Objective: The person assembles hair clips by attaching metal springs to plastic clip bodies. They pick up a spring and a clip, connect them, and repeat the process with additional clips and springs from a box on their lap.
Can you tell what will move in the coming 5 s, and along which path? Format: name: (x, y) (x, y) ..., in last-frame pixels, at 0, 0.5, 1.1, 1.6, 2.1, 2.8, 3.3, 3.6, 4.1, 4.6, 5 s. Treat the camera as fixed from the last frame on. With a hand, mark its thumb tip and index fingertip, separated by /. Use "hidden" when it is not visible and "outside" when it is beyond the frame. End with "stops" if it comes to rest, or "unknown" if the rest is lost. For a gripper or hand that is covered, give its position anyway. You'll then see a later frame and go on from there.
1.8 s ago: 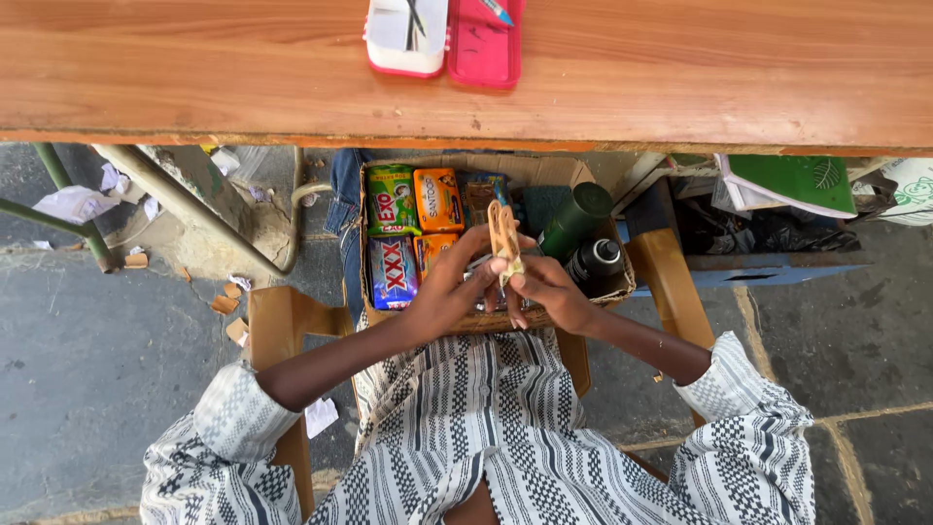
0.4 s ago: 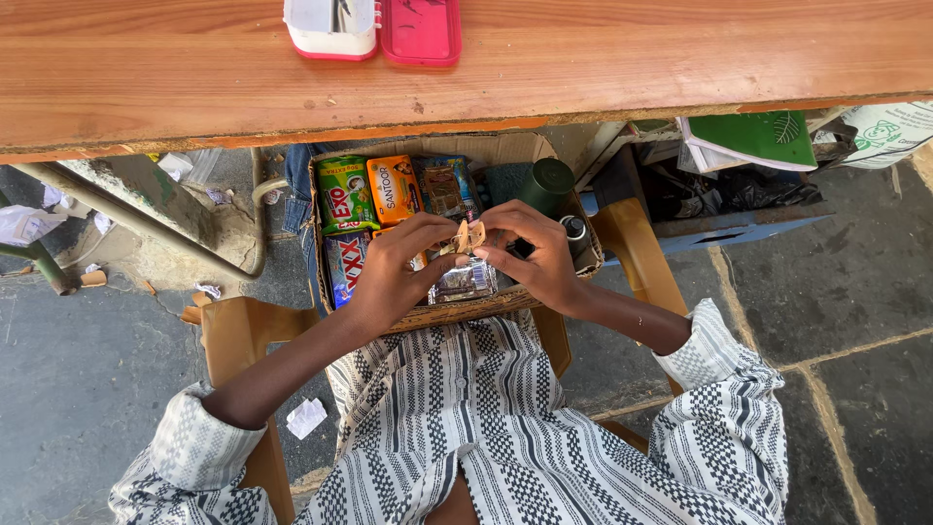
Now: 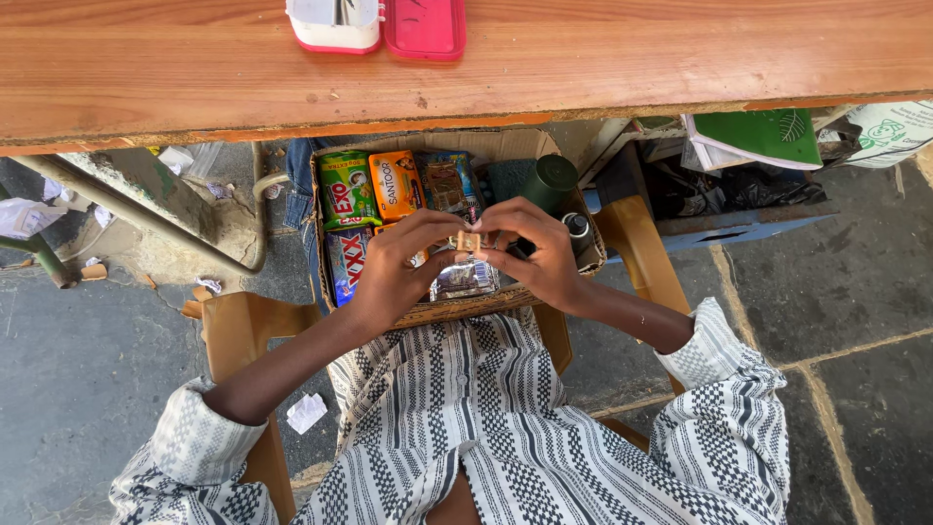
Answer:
peach-orange plastic clothespin: (468, 241) (441, 203) (435, 207) (427, 220) (441, 216) (441, 220) (430, 196) (422, 191) (423, 199) (431, 215) (429, 223)
pale yellow plastic clothespin: hidden (457, 237) (462, 241) (462, 226) (480, 213) (477, 214) (484, 203) (469, 213) (455, 249) stops
left hand: (460, 256)/(466, 229) (447, 231)/(441, 215) (448, 232)/(446, 209) (425, 217)/(416, 200) (425, 226)/(426, 201) (411, 220)/(418, 211) (395, 212)/(409, 181) (408, 209)/(406, 176) (405, 217)/(411, 177) (390, 208)/(416, 202) (390, 219)/(411, 219)
right hand: (482, 250)/(477, 225) (479, 242)/(465, 241) (476, 241)/(460, 259) (474, 240)/(473, 223) (492, 223)/(497, 197) (486, 231)/(493, 199) (495, 218)/(500, 190) (482, 229)/(486, 201) (461, 258)/(462, 239) stops

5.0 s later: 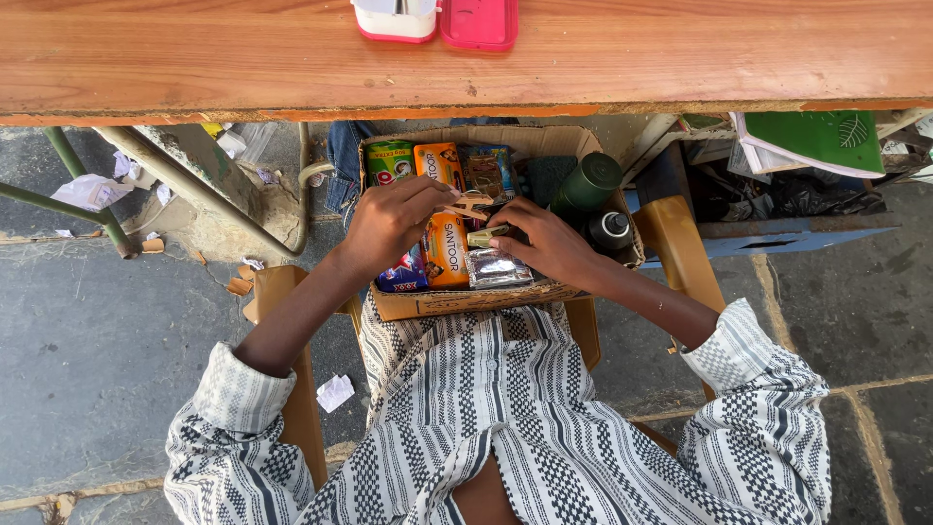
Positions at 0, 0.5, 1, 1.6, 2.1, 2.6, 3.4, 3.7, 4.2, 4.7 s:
peach-orange plastic clothespin: (465, 204) (462, 197) (460, 181) (454, 176) (455, 174) (459, 186) (468, 214) (469, 215) (468, 219) (474, 222)
pale yellow plastic clothespin: (488, 236) (487, 236) (487, 224) (484, 240) (490, 227) (521, 213) (525, 224) (522, 226) (519, 232) (516, 234)
left hand: (427, 199)/(448, 199) (431, 198)/(447, 187) (439, 194)/(449, 161) (444, 188)/(444, 155) (442, 191)/(440, 152) (430, 189)/(445, 165) (433, 202)/(442, 200) (434, 204)/(443, 202) (439, 212)/(450, 202) (442, 214)/(454, 205)
right hand: (492, 244)/(493, 229) (493, 244)/(493, 230) (495, 233)/(496, 218) (490, 258)/(492, 232) (505, 242)/(498, 215) (533, 226)/(545, 204) (546, 228)/(551, 216) (541, 232)/(548, 218) (534, 241)/(542, 222) (532, 242)/(541, 227)

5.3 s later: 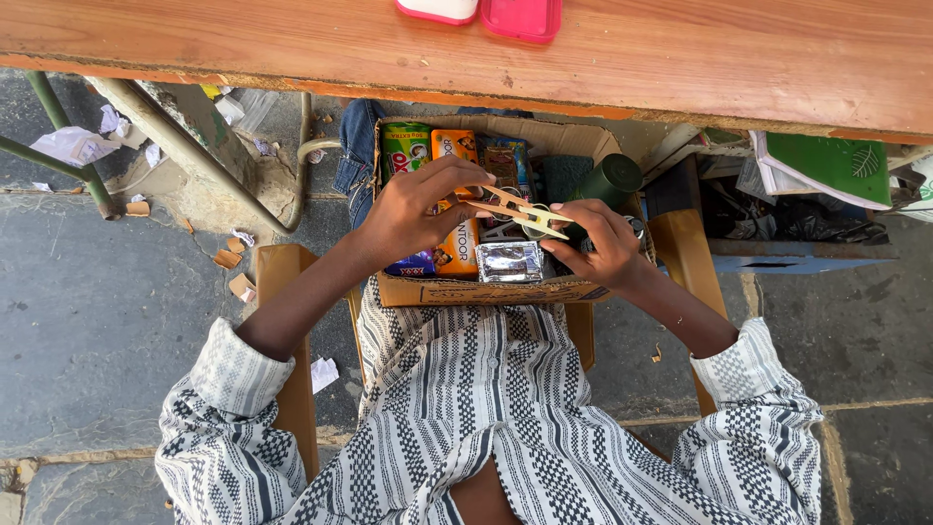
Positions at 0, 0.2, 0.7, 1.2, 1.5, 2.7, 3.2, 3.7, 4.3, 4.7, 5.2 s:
left hand: (477, 211)/(486, 180) (477, 212)/(487, 182) (479, 215)/(487, 184) (464, 204)/(478, 190) (462, 207)/(475, 195) (460, 207)/(474, 197) (460, 206)/(470, 195) (462, 205)/(471, 194) (464, 208)/(467, 199) (464, 211)/(471, 198) (471, 220)/(476, 197)
right hand: (545, 243)/(562, 211) (549, 233)/(564, 209) (562, 227)/(565, 217) (543, 250)/(558, 217) (542, 256)/(559, 222) (561, 237)/(567, 227) (568, 229)/(576, 219) (565, 231)/(577, 218) (546, 247)/(561, 216) (546, 249)/(561, 214) (557, 238)/(564, 206)

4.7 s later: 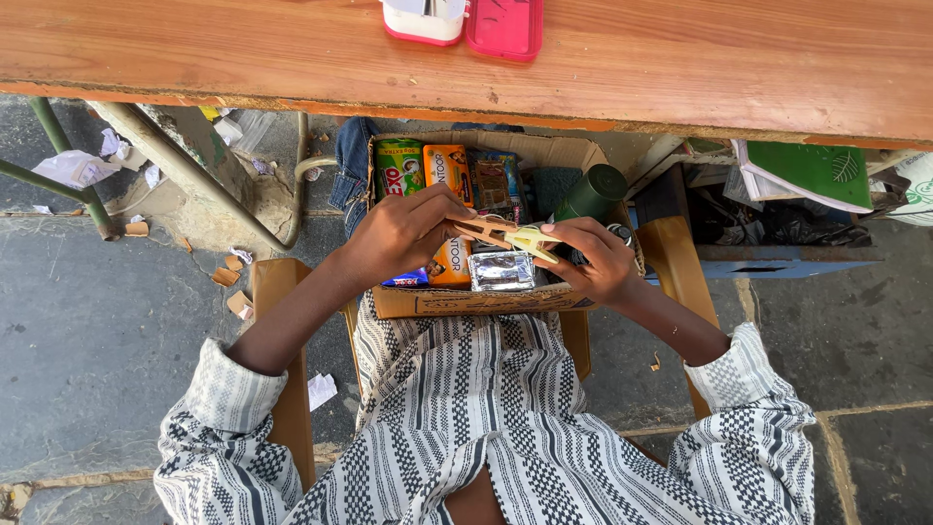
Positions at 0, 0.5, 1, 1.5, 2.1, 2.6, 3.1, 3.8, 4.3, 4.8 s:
peach-orange plastic clothespin: (488, 232) (492, 228) (488, 223) (489, 224) (501, 226) (426, 289) (391, 233) (406, 224) (413, 205) (455, 171)
pale yellow plastic clothespin: (531, 241) (539, 236) (533, 230) (536, 224) (551, 228) (490, 268) (438, 230) (455, 232) (459, 222) (509, 192)
left hand: (456, 226)/(463, 213) (463, 235)/(468, 212) (465, 240)/(468, 209) (469, 242)/(470, 212) (442, 217)/(462, 195) (522, 303)/(526, 209) (462, 256)/(468, 204) (469, 258)/(482, 216) (471, 258)/(491, 201) (458, 222)/(411, 135)
right hand: (537, 261)/(551, 227) (548, 250)/(554, 219) (537, 242)/(549, 213) (548, 232)/(557, 204) (560, 238)/(575, 215) (503, 259)/(515, 235) (448, 235)/(463, 208) (459, 240)/(480, 223) (465, 246)/(490, 203) (518, 204)/(547, 174)

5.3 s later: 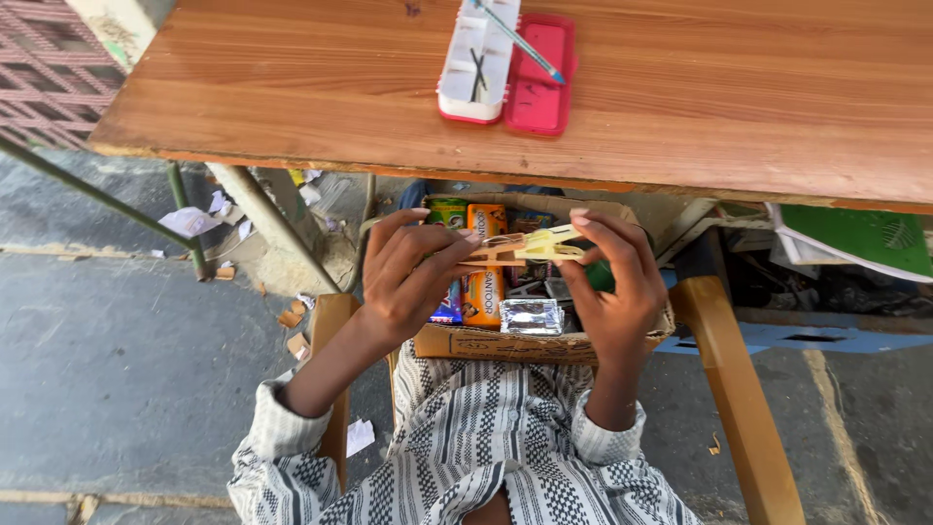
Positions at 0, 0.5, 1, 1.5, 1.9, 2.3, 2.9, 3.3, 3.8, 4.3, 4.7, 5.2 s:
pale yellow plastic clothespin: (548, 245) (535, 240) (563, 224) (503, 256) (479, 243) (454, 218) (517, 275) (550, 289) (543, 300) (539, 299) (530, 312) (539, 308)
left hand: (470, 264)/(475, 237) (445, 240)/(468, 227) (463, 248)/(476, 220) (475, 276)/(485, 239) (482, 273)/(487, 222) (466, 240)/(457, 220) (527, 294)/(502, 294) (549, 313)/(548, 302) (540, 319)/(537, 298) (534, 317)/(533, 289) (511, 321)/(533, 297) (513, 322)/(533, 297)
right hand: (560, 251)/(582, 219) (546, 248)/(561, 218) (572, 233)/(592, 207) (496, 265)/(534, 253) (462, 262)/(501, 252) (470, 243)/(469, 208) (540, 281)/(512, 243) (564, 316)/(541, 264) (556, 326)/(539, 274) (553, 326)/(535, 277) (558, 335)/(538, 300) (554, 327)/(545, 296)

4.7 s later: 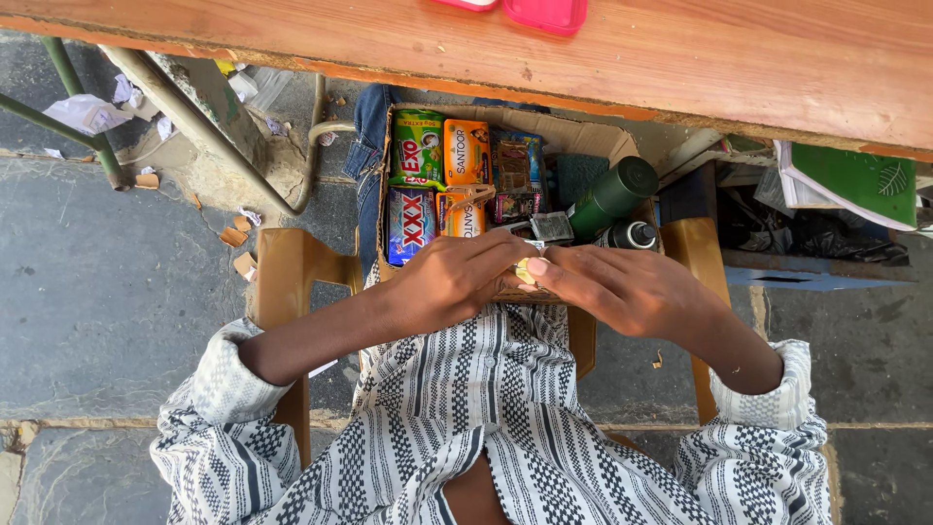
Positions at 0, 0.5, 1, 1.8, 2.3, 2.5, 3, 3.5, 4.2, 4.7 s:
pale yellow plastic clothespin: (528, 270) (537, 264) (538, 263) (540, 265) (538, 265) (538, 267) (534, 264) (533, 265) (504, 238) (525, 256)
left hand: (501, 276)/(532, 251) (504, 277)/(531, 250) (524, 283)/(533, 247) (529, 288)/(537, 248) (527, 291)/(538, 246) (526, 290)/(538, 248) (527, 295)/(534, 252) (529, 292)/(537, 247) (523, 272)/(541, 220) (526, 283)/(551, 226)
right hand: (557, 296)/(544, 261) (551, 284)/(550, 252) (550, 288)/(557, 249) (556, 290)/(561, 254) (550, 290)/(562, 252) (548, 293)/(558, 253) (541, 295)/(547, 248) (539, 295)/(540, 253) (522, 271)/(557, 219) (536, 274)/(548, 229)

